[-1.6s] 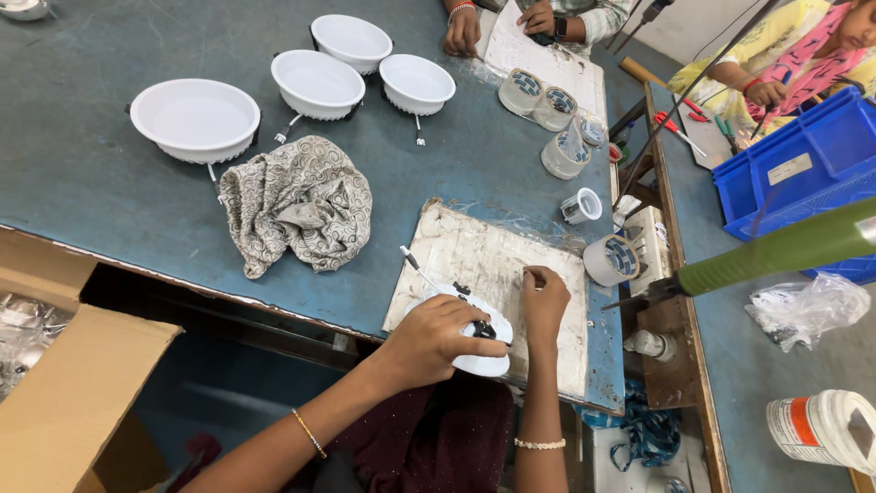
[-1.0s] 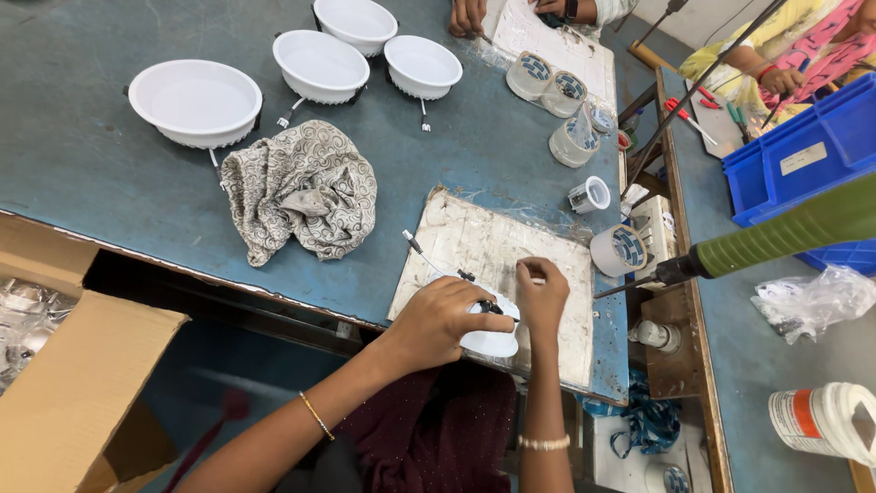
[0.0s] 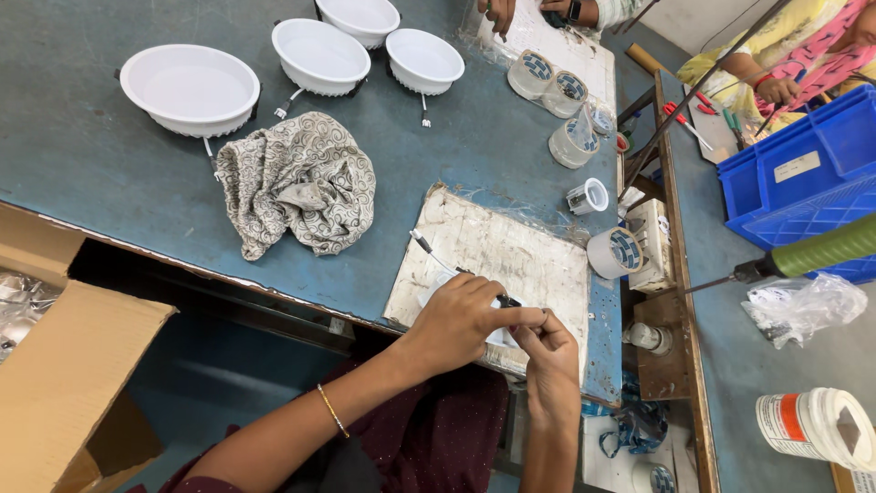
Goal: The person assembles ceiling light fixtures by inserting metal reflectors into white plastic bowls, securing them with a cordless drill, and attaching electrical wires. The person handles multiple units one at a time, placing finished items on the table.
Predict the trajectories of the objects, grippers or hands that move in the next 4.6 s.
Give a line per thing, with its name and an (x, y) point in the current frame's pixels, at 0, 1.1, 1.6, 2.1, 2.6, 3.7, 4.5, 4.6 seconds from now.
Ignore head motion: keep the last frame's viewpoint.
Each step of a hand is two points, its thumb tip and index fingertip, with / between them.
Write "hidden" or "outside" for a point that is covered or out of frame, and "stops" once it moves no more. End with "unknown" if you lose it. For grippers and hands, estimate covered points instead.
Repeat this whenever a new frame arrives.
white round light fixture: (487, 315) (491, 316) (493, 316) (490, 312) (491, 315) (464, 230) (443, 169) (443, 169)
green electric screwdriver: (814, 253) (796, 215) (776, 313) (746, 350) (733, 345) (835, 273) outside outside
left hand: (489, 322)/(539, 312) (481, 317)/(525, 301) (479, 314)/(531, 301) (479, 308)/(531, 290) (482, 308)/(536, 294) (464, 201)/(420, 145) (341, 209)/(320, 167) (324, 205)/(304, 168)
right hand: (517, 324)/(518, 319) (855, 244)/(820, 196) outside/(800, 280) outside/(765, 316) (869, 446)/(738, 302) outside/(795, 265) (739, 363)/(691, 289) (715, 356)/(667, 284)

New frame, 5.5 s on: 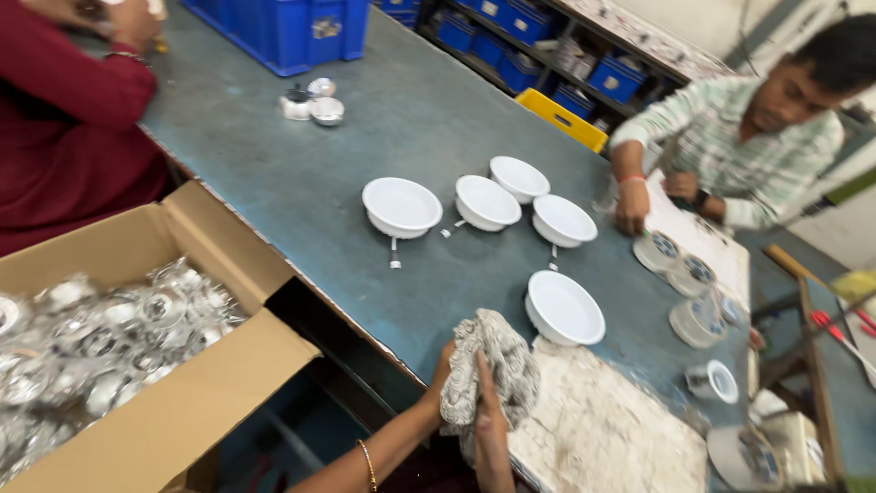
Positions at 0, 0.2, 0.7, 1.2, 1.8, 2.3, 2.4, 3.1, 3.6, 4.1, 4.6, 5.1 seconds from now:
grey patterned cloth: (490, 377) (489, 376) (503, 366) (510, 342) (516, 352) (502, 370) (491, 379) (511, 366) (518, 338) (525, 348) (524, 338) (648, 484)
left hand: (478, 351)/(483, 335) (481, 351)/(497, 342) (447, 314)/(492, 343) (443, 315)/(478, 309) (429, 318)/(465, 305) (418, 314)/(462, 304) (422, 316)/(470, 315) (437, 332)/(467, 345) (445, 330)/(475, 330) (463, 343)/(478, 340) outside/(712, 454) outside
right hand: (492, 415)/(487, 355) (515, 406)/(495, 376) (461, 349)/(480, 340) (468, 311)/(486, 316) (478, 320)/(492, 328) (487, 347)/(490, 344) (451, 351)/(461, 351) (459, 338)/(470, 347) (465, 313)/(476, 320) (473, 314)/(484, 320) (533, 393)/(536, 387) (650, 450)/(663, 458)

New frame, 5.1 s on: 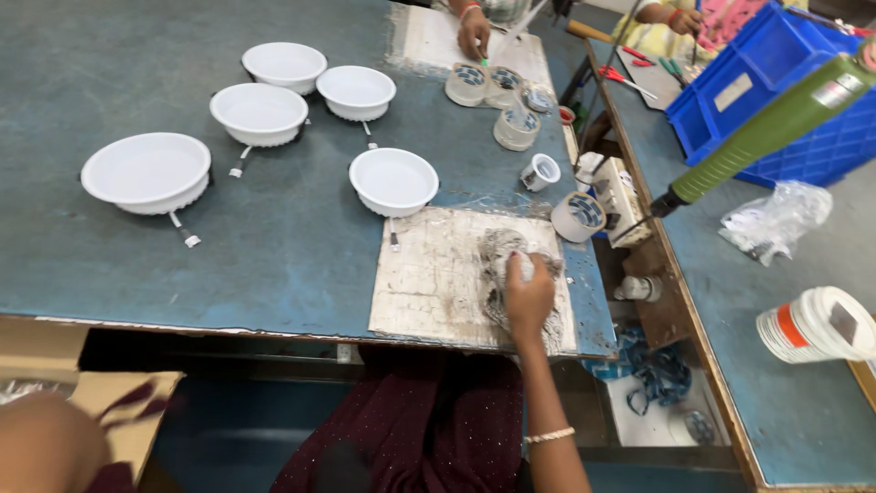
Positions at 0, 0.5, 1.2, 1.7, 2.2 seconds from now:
grey patterned cloth: (519, 283) (517, 285) (520, 264) (527, 272) (469, 262)
left hand: outside/(544, 469) outside/(589, 466) (663, 389)/(764, 307) (617, 410)/(695, 321) (235, 224)/(138, 173)
right hand: (516, 255)/(530, 254) (510, 259)/(519, 258) (522, 254)/(528, 254) (528, 254)/(536, 255) (432, 248)/(463, 197)

